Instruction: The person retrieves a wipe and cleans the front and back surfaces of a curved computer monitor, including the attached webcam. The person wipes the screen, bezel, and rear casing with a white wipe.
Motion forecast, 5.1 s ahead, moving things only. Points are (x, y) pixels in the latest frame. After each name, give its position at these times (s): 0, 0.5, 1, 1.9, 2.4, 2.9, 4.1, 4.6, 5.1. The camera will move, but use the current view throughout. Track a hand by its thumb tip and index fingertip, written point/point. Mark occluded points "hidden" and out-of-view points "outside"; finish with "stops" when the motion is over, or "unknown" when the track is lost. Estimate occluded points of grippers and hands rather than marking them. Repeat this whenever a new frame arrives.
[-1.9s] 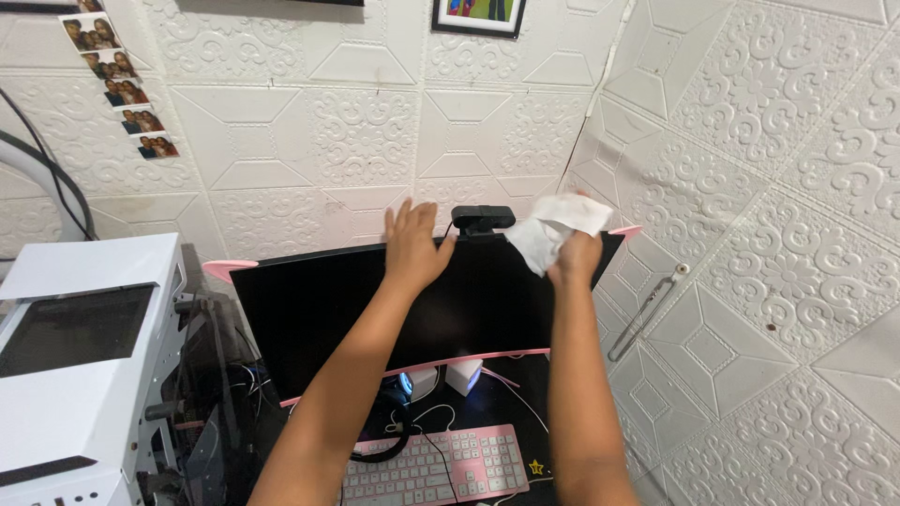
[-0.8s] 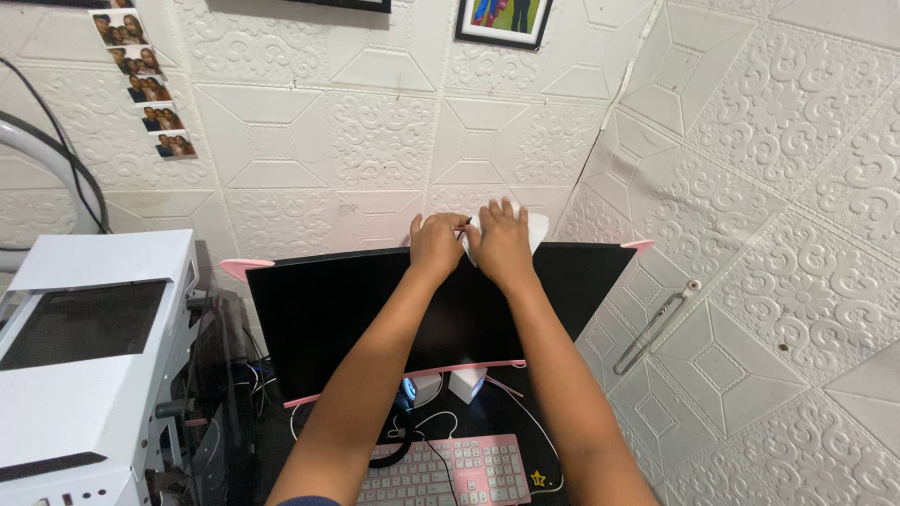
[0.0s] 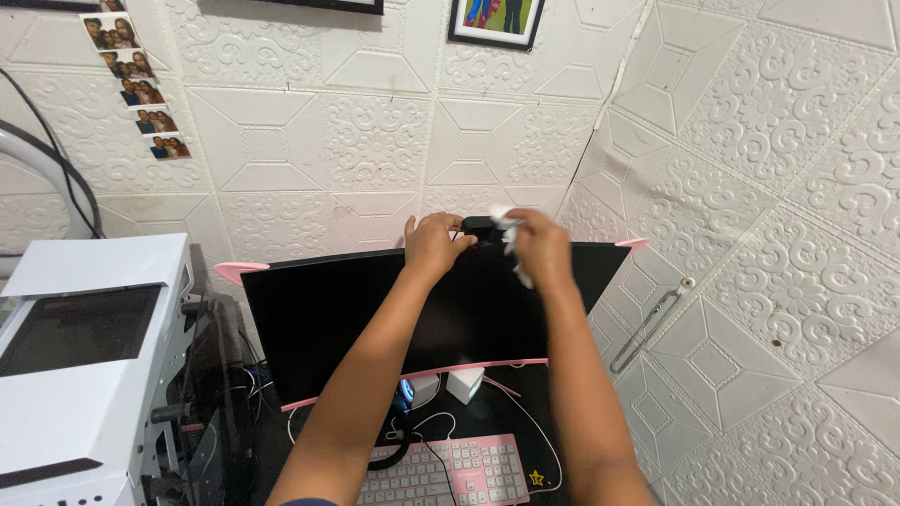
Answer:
white wipe: (509, 236) (508, 228) (520, 228) (511, 225) (506, 253) (510, 263) (516, 247) (525, 245) (503, 248)
right hand: (524, 227)/(509, 214) (489, 228)/(477, 213) (531, 228)/(519, 214) (489, 235)/(487, 218) (524, 226)/(524, 212) (523, 250)/(548, 226) (509, 256)/(511, 246) (497, 251)/(495, 247) (477, 255)/(471, 250)

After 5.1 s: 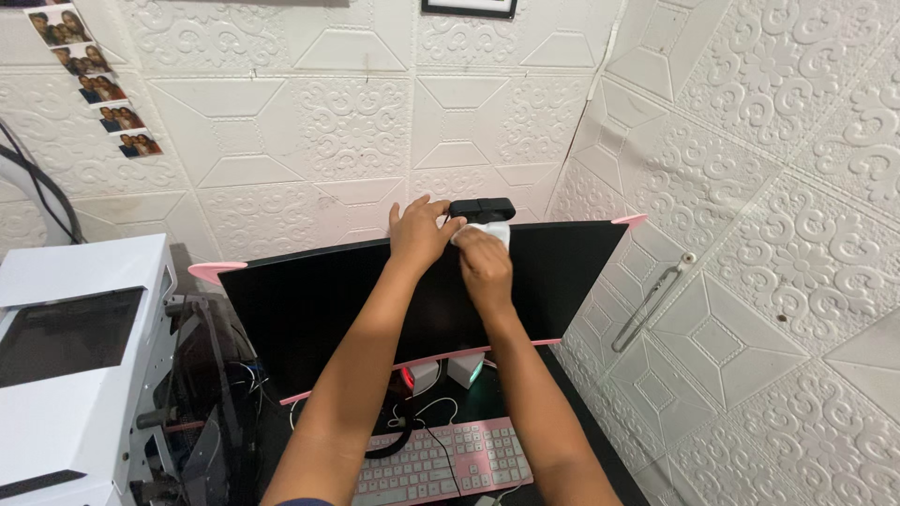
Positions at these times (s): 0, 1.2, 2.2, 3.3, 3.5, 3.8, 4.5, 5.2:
white wipe: (491, 233) (488, 265) (440, 204) (467, 233) (466, 233) (455, 231) (459, 196) (470, 212)
left hand: (465, 220)/(450, 208) (466, 224)/(455, 204) (440, 212)/(436, 193) (468, 237)/(467, 228) (472, 240)/(471, 229) (473, 242)/(476, 235) (468, 191)/(462, 180) (474, 219)/(473, 197)
right hand: (464, 243)/(457, 238) (514, 245)/(516, 242) (496, 218)/(498, 193) stops

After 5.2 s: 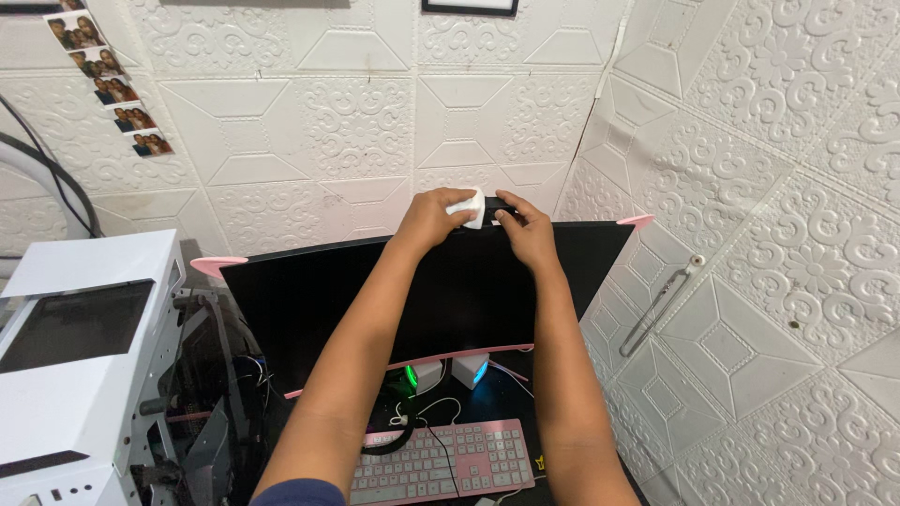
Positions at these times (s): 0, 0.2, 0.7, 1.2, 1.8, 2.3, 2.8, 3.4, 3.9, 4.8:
white wipe: (468, 209) (467, 209) (463, 200) (466, 208) (450, 197) (453, 188) (538, 203) (492, 198) (499, 221) (500, 217)
left hand: (472, 217)/(471, 195) (467, 220)/(475, 195) (465, 202)/(465, 195) (470, 222)/(471, 189) (457, 208)/(454, 199) (458, 181)/(455, 177) (476, 201)/(471, 172) (457, 222)/(457, 185) (455, 224)/(458, 184) (457, 216)/(457, 183)
right hand: (497, 213)/(499, 192) (496, 216)/(498, 195) (496, 216)/(497, 196) (496, 213)/(497, 192) (496, 213)/(498, 192) (509, 201)/(511, 177) (553, 193)/(561, 185) (497, 218)/(488, 188) (500, 221)/(504, 202) (501, 209)/(500, 196)

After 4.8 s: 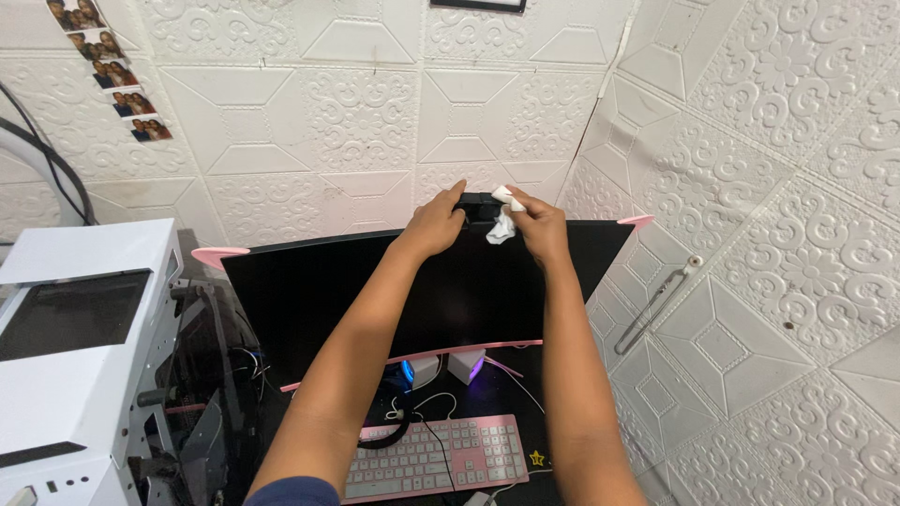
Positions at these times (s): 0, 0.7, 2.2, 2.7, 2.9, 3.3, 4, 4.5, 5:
white wipe: (503, 215) (501, 225) (457, 237) (607, 216) (622, 217) (597, 245) (614, 246) (575, 312) (563, 318)
black webcam: (482, 205) (487, 206) (437, 205) (446, 205) (458, 206) (472, 207) stops
left hand: (460, 213)/(461, 179) (461, 205)/(462, 181) (409, 207)/(417, 194) (417, 207)/(424, 191) (432, 208)/(439, 192) (447, 209)/(448, 180) (419, 238)/(413, 228) stops
right hand: (506, 207)/(505, 194) (492, 236)/(497, 222) (454, 241)/(455, 220) (594, 233)/(601, 214) (602, 234)/(610, 216) (608, 253)/(616, 236) (581, 232)/(620, 230) (576, 284)/(596, 305) (572, 290)/(586, 309)

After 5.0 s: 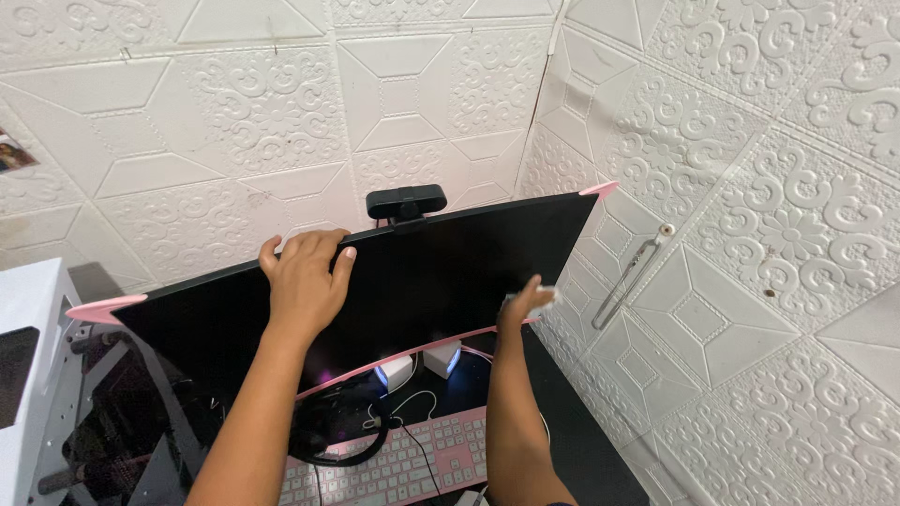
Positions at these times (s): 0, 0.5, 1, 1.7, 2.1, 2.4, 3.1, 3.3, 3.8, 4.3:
white wipe: (537, 299) (551, 207) (532, 277) (514, 283) (501, 222) (488, 281) (495, 284) (490, 244) (400, 272) (476, 239)
right hand: (543, 270)/(561, 286) (498, 203)/(554, 192) (502, 258)/(541, 261) (496, 259)/(531, 266) (454, 227)/(502, 208) (461, 270)/(498, 267) (476, 264)/(509, 269) (441, 246)/(492, 232) (344, 311)/(391, 264) (416, 244)/(477, 227)

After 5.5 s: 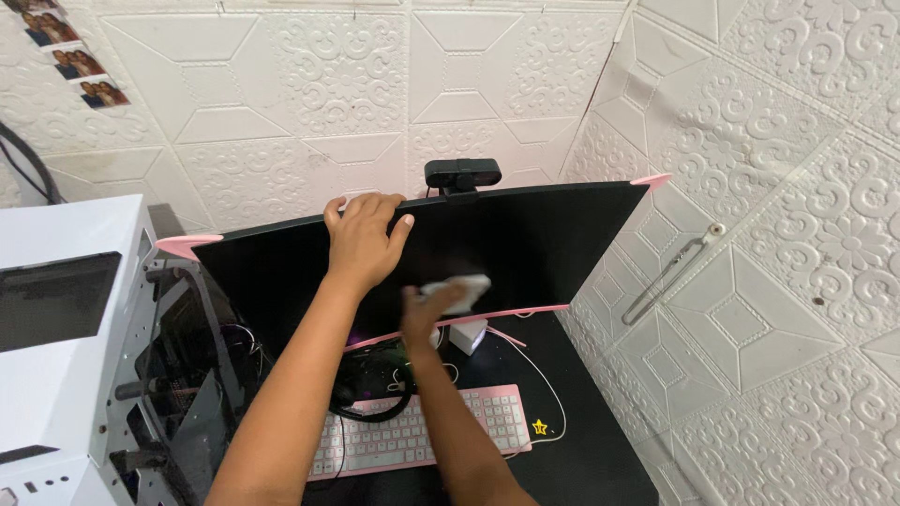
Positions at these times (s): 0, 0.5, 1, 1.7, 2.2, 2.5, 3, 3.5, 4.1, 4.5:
white wipe: (458, 292) (503, 280) (557, 261) (394, 239) (386, 229) (310, 231) (318, 272) (457, 238) (278, 264) (317, 319)
left hand: (408, 218)/(400, 200) (409, 218)/(402, 199) (406, 219)/(400, 200) (256, 242)/(238, 204) (214, 275)/(232, 252) (199, 277)/(239, 250) (184, 277)/(238, 248) (198, 295)/(235, 263) stops
right hand: (408, 284)/(459, 277) (462, 266)/(505, 267) (522, 240)/(566, 243) (340, 278)/(383, 228) (323, 257)/(377, 216) (248, 274)/(285, 221) (292, 321)/(294, 273) (397, 262)/(447, 227) (251, 318)/(255, 268) (310, 363)/(300, 324)

